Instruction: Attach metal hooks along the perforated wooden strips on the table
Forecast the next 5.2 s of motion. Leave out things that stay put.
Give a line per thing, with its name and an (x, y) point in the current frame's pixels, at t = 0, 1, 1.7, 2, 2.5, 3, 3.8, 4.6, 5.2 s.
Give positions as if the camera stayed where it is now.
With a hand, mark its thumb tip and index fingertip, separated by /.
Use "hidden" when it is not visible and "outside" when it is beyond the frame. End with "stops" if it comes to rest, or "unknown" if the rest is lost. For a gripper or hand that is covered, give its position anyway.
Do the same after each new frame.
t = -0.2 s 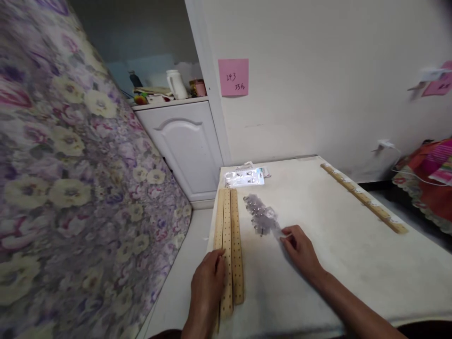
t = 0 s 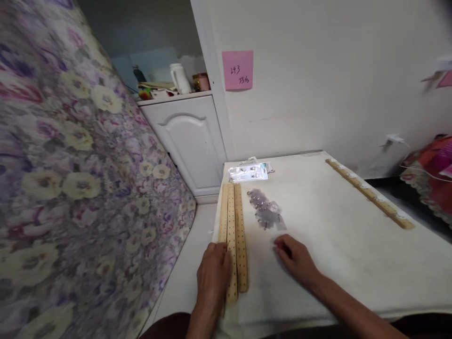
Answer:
perforated wooden strip: (241, 234) (241, 235) (279, 257) (278, 256) (295, 271) (314, 271) (320, 268) (302, 264) (302, 264)
left hand: (226, 252)/(229, 247) (228, 256)/(227, 249) (230, 253)/(229, 251) (232, 248)/(231, 243) (235, 246)/(235, 242) (247, 244)/(248, 238) (252, 249)/(253, 246) stops
right hand: (277, 250)/(275, 248) (248, 286)/(246, 256) (331, 327)/(312, 289) (288, 279)/(285, 254) (322, 296)/(306, 273) (348, 301)/(331, 277) (356, 291)/(341, 279) (290, 221)/(286, 220) (274, 222)/(270, 219)

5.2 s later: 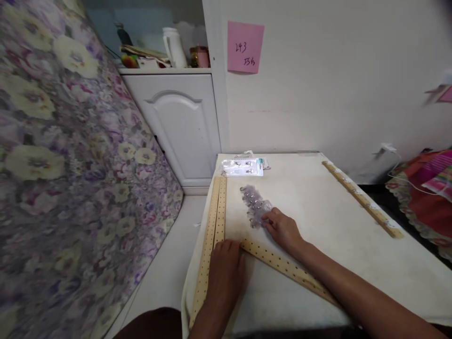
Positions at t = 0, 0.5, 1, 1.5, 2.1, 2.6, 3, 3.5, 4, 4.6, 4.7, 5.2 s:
perforated wooden strip: (293, 272) (293, 272) (293, 272) (293, 272) (293, 272) (293, 272) (293, 272) (293, 272) (293, 272) (317, 285) (318, 289) (302, 289)
clear adhesive metal hook: (260, 219) (261, 218) (268, 215) (269, 224) (254, 249) (256, 251) (254, 253) (258, 255) (260, 251) (236, 239) stops
left hand: (240, 256)/(243, 248) (239, 256)/(243, 248) (239, 255)/(242, 248) (244, 251)/(248, 245) (250, 252)/(250, 251) (241, 256)/(251, 251) (244, 255)/(250, 243) (254, 253)/(256, 255) (262, 263)/(256, 247) (238, 245)/(231, 233) (238, 244)/(230, 233) (241, 244)/(234, 234)
right hand: (267, 223)/(262, 220) (263, 222)/(263, 216) (273, 210)/(272, 215) (274, 216)/(275, 221) (258, 245)/(262, 242) (268, 241)/(262, 246) (261, 255)/(260, 250) (268, 243)/(265, 253) (263, 247)/(264, 250) (296, 282)/(293, 265) (296, 282)/(294, 271) (289, 288)/(294, 276)

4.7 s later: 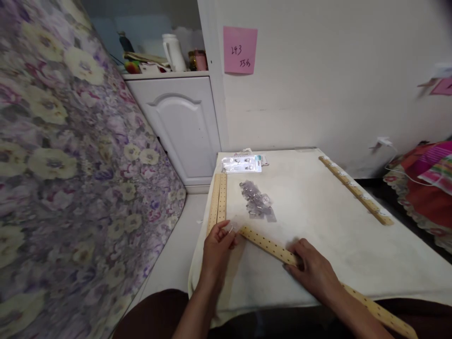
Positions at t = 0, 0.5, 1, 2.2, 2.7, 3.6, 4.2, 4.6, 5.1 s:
perforated wooden strip: (309, 268) (296, 270) (286, 266) stops
clear adhesive metal hook: (235, 227) (238, 226) (252, 233) (250, 227) stops
left hand: (236, 231)/(230, 222) (239, 231)/(233, 224) (257, 238)/(252, 229) (248, 235)/(248, 226) (245, 237)/(246, 226) (245, 237)/(250, 231) (249, 236)/(250, 230) stops
right hand: (290, 264)/(289, 255) (284, 270)/(289, 260) (258, 232)/(259, 224) (255, 223)/(252, 220) stops

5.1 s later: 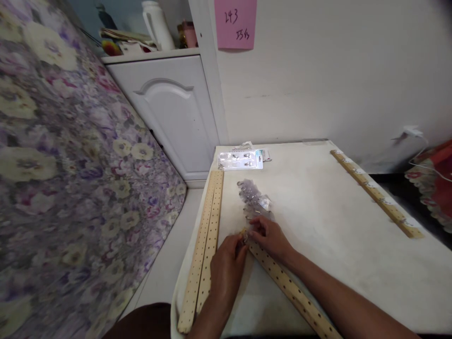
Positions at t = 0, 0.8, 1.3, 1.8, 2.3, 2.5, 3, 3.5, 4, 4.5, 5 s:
perforated wooden strip: (285, 282) (285, 282) (285, 282) (285, 282) (285, 282) (285, 282) (285, 282) (291, 286) (286, 283) (270, 278) (269, 278)
clear adhesive metal hook: (246, 236) (246, 237) (247, 236) (246, 236) (247, 236) (247, 236) (247, 236) (230, 220) stops
left hand: (244, 247)/(245, 241) (243, 248)/(245, 241) (244, 248)/(245, 240) (238, 252)/(242, 240) (237, 256)/(243, 238) (237, 255)/(244, 239) (239, 253)/(244, 239) (241, 255)/(244, 238) (233, 254)/(237, 240) (229, 257)/(235, 248) (233, 258)/(239, 250)
right hand: (252, 233)/(250, 225) (251, 235)/(251, 223) (253, 237)/(252, 224) (252, 236)/(252, 224) (252, 236)/(253, 225) (253, 236)/(253, 225) (265, 245)/(264, 232) (302, 318)/(297, 287) (292, 301)/(287, 289) (269, 284)/(268, 276) (267, 275)/(270, 263)

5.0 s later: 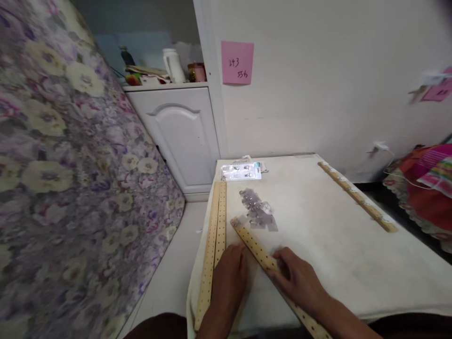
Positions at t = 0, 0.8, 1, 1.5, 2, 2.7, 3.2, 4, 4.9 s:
perforated wooden strip: (276, 274) (268, 268) stops
clear adhesive metal hook: (272, 226) (274, 222) (274, 225) (279, 219) (254, 241) (252, 243) (252, 240) (248, 237) (248, 237)
left hand: (243, 255)/(248, 249) (249, 254)/(254, 249) (250, 253)/(255, 249) (251, 254)/(256, 250) (249, 247)/(252, 244) (247, 245)/(243, 252) (250, 246)/(247, 254) (245, 263)/(244, 246) (241, 276)/(248, 248)
right hand: (275, 270)/(276, 259) (275, 225)/(276, 220) (278, 225)/(281, 223) (284, 216)/(284, 213) (259, 240)/(258, 239) (258, 240)/(258, 234) (255, 236)/(253, 230) stops

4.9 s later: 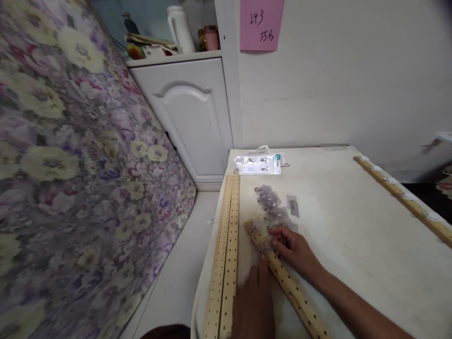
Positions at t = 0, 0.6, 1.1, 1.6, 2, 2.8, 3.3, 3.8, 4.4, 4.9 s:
clear adhesive metal hook: hidden hidden (291, 227) (291, 227) (292, 227) (295, 220) (284, 246) (283, 263) (283, 267) (284, 270)
left hand: (256, 295)/(264, 258) (257, 294)/(265, 259) (258, 293)/(265, 259) (260, 287)/(265, 258) (266, 287)/(265, 260) (271, 286)/(278, 277) (276, 286)/(282, 280) (273, 287)/(276, 286) (265, 297)/(273, 272) (267, 300)/(279, 272)
right hand: (273, 242)/(269, 234) (274, 242)/(269, 234) (272, 244)/(269, 234) (272, 242)/(269, 233) (302, 229)/(297, 226) (299, 229)/(301, 219) (296, 258)/(288, 241) (290, 267)/(282, 255) (293, 266)/(285, 256) (293, 268)/(286, 258)

